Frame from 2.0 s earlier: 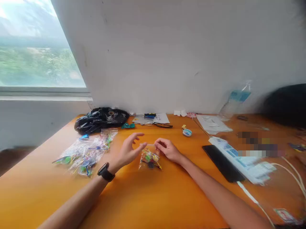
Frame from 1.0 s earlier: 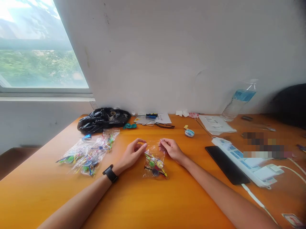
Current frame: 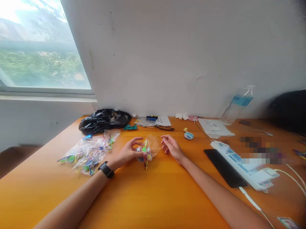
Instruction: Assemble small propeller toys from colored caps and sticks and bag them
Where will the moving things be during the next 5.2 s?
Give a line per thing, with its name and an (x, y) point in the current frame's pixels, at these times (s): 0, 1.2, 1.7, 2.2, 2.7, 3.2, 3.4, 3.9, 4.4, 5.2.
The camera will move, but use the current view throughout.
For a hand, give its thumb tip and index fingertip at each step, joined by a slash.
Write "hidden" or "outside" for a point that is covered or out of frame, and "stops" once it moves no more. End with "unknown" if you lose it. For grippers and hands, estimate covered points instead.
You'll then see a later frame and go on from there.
small clear plastic bag: (150, 149) (145, 144) (147, 139) (155, 136) (155, 130) (156, 131) (144, 118) (139, 121) stops
black plastic stick: hidden (138, 142) (141, 136) (152, 132) (152, 134) (162, 145) (163, 146) (167, 151) (169, 151) (140, 141)
blue plastic stick: hidden (152, 146) (161, 146) stops
red plastic stick: hidden (143, 148) (160, 161) stops
green plastic stick: hidden (154, 150) (163, 153) stops
black round cap: hidden (138, 142) (138, 139) (150, 132) (152, 133) (159, 141) (162, 144) (168, 150) (169, 151) (140, 135)
red round cap: hidden (144, 147) (159, 159) stops
green round cap: hidden (152, 150) (162, 153) (162, 153) (162, 153) (162, 153) (162, 153) (162, 153) hidden hidden
left hand: (147, 153)/(144, 139) (140, 138)/(139, 141) (140, 134)/(140, 137) (155, 126)/(154, 129) (153, 129)/(153, 124) (153, 130)/(152, 127) (140, 114)/(140, 111) (137, 126)/(134, 120) (161, 156)/(164, 157) (141, 136)/(141, 135)

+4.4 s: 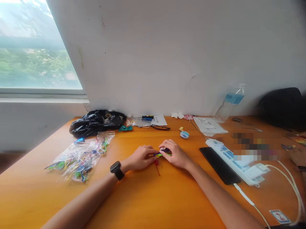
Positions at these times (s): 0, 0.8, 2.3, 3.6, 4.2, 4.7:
black plastic stick: (165, 151) (136, 142) (144, 149) stops
white plastic stick: hidden hidden hidden (131, 131) (141, 143) (139, 147)
blue plastic stick: (157, 146) (157, 146) (157, 146) (157, 146) (157, 146) (148, 141)
black round cap: (166, 150) (136, 136) (131, 143) hidden hidden (131, 138)
white round cap: hidden hidden hidden (132, 134) (133, 151) (130, 142)
blue round cap: (156, 148) (156, 148) (156, 148) (156, 148) (156, 148) (147, 142)
left hand: (157, 157)/(160, 157) (137, 137)/(137, 136) (132, 143)/(132, 142) (134, 138)/(133, 135) (135, 153)/(133, 152) (131, 144)/(132, 143)
right hand: (161, 151)/(159, 151) (133, 129)/(133, 130) (142, 143)/(142, 139) (133, 136)/(133, 134) (141, 144)/(141, 142) unknown

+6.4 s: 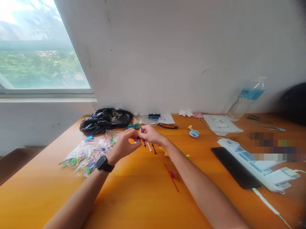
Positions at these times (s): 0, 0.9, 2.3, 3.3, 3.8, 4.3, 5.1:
blue plastic stick: (143, 137) (149, 149) (149, 144) stops
yellow plastic stick: (165, 152) hidden (146, 129) (147, 129) (154, 139) stops
red plastic stick: (172, 177) (172, 177) (172, 177) (172, 177) (172, 177) (171, 177) (168, 169)
blue round cap: (138, 138) (135, 147) stops
yellow round cap: (166, 154) hidden (145, 129) (145, 130) (143, 136) stops
red round cap: (172, 174) (172, 174) (172, 174) (172, 174) (172, 174) (172, 174) (167, 168)
left hand: (139, 141)/(138, 142) (142, 148)/(143, 135) (149, 135)/(145, 135) (148, 135)/(147, 133) (145, 137)/(144, 137) (143, 138)/(143, 137) (142, 134)/(143, 132)
right hand: (139, 137)/(142, 135) (147, 145)/(145, 140) (145, 134)/(146, 132) (145, 133)/(145, 130) (150, 138)/(152, 136) (166, 171)/(166, 161) (161, 162)/(158, 161)

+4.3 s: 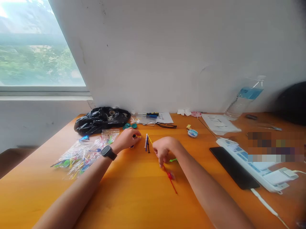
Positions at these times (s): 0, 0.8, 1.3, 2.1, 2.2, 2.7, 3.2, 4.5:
red plastic stick: (170, 178) (166, 171) (150, 134) (145, 128) (146, 130) (150, 142) (149, 143) hidden
green plastic stick: (174, 160) (174, 160) (174, 160) (174, 160) (174, 160) (174, 160) (174, 160) (141, 121)
red round cap: (170, 176) (165, 169) (150, 134) (144, 128) (145, 128) (141, 143) (139, 140) (138, 141)
green round cap: (178, 159) (178, 159) (178, 159) (178, 159) (178, 159) (178, 159) (178, 159) (143, 122)
left hand: (141, 137)/(141, 137) (140, 134)/(141, 132) (142, 128)/(144, 127) (145, 133)/(146, 131) (144, 135)/(146, 133) (139, 144)/(143, 147) (148, 140)/(151, 139) (144, 125)/(139, 109)
right hand: (164, 172)/(164, 161) (159, 162)/(156, 161) (151, 126)/(150, 125) (144, 130)/(145, 128) (144, 132)/(145, 131) (145, 140)/(151, 139) (152, 124)/(155, 127) (145, 121)/(143, 117)

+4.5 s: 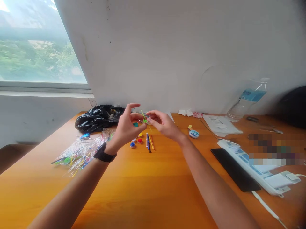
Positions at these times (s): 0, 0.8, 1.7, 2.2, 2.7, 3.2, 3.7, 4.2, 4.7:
black plastic stick: (150, 146) (150, 146) (150, 146) (150, 146) (144, 145) (141, 145) (139, 145) (137, 145) (138, 142)
blue plastic stick: (148, 143) (148, 143) (148, 143) (148, 143) (144, 143) (141, 143) (139, 143) stops
yellow plastic stick: (152, 142) (152, 142) (152, 142) (152, 142) (146, 141) hidden hidden hidden (140, 142)
green plastic stick: (145, 120) (147, 125) (150, 130) (154, 142) hidden hidden hidden hidden (141, 143)
green round cap: (145, 121) (145, 128) (143, 132) (138, 146) (138, 144) (137, 145) (136, 145) stops
left hand: (146, 125)/(142, 108) (143, 132)/(146, 130) (142, 135)/(144, 135) (139, 149)/(142, 147) (142, 148)/(144, 139) (133, 148)/(137, 134) (134, 147)/(130, 142) (134, 147)/(131, 141) (131, 143)/(134, 134)
right hand: (147, 120)/(145, 117) (144, 128)/(147, 127) (145, 130)/(147, 128) (150, 141)/(151, 137) (144, 142)/(144, 138) (141, 142)/(139, 140) (140, 143)/(139, 142) (136, 145)/(136, 139) (134, 150)/(135, 138)

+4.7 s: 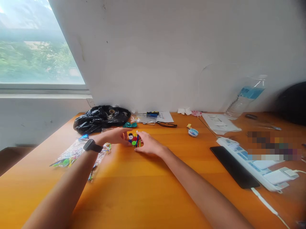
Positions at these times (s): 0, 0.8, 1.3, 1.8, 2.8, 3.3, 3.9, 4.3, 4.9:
small clear plastic bag: (107, 134) (104, 136) (140, 129) (159, 144) (146, 117) (140, 118) hidden hidden hidden
blue stick with cap: hidden hidden hidden hidden (153, 141) (150, 142) (156, 125) (153, 120) (152, 123)
green stick with cap: hidden (110, 141) (140, 135) (156, 149) (169, 158) stops
black stick with cap: hidden hidden hidden (156, 146) (173, 157) stops
red stick with cap: hidden (103, 138) hidden hidden (172, 150) stops
left hand: (130, 144)/(133, 134) (109, 131)/(106, 127) (141, 124)/(138, 117) (160, 134)/(153, 139) (136, 112)/(137, 110) (138, 123)/(133, 114) (151, 125)/(149, 124) (155, 125)/(155, 120) (154, 122)/(154, 121)
right hand: (134, 151)/(135, 138) (141, 133)/(141, 127) (145, 118)/(142, 116) (175, 147)/(167, 143) (172, 145)/(167, 144) (150, 140)/(147, 137) (151, 122)/(153, 124) (152, 118)/(154, 121) (150, 121)/(153, 121)

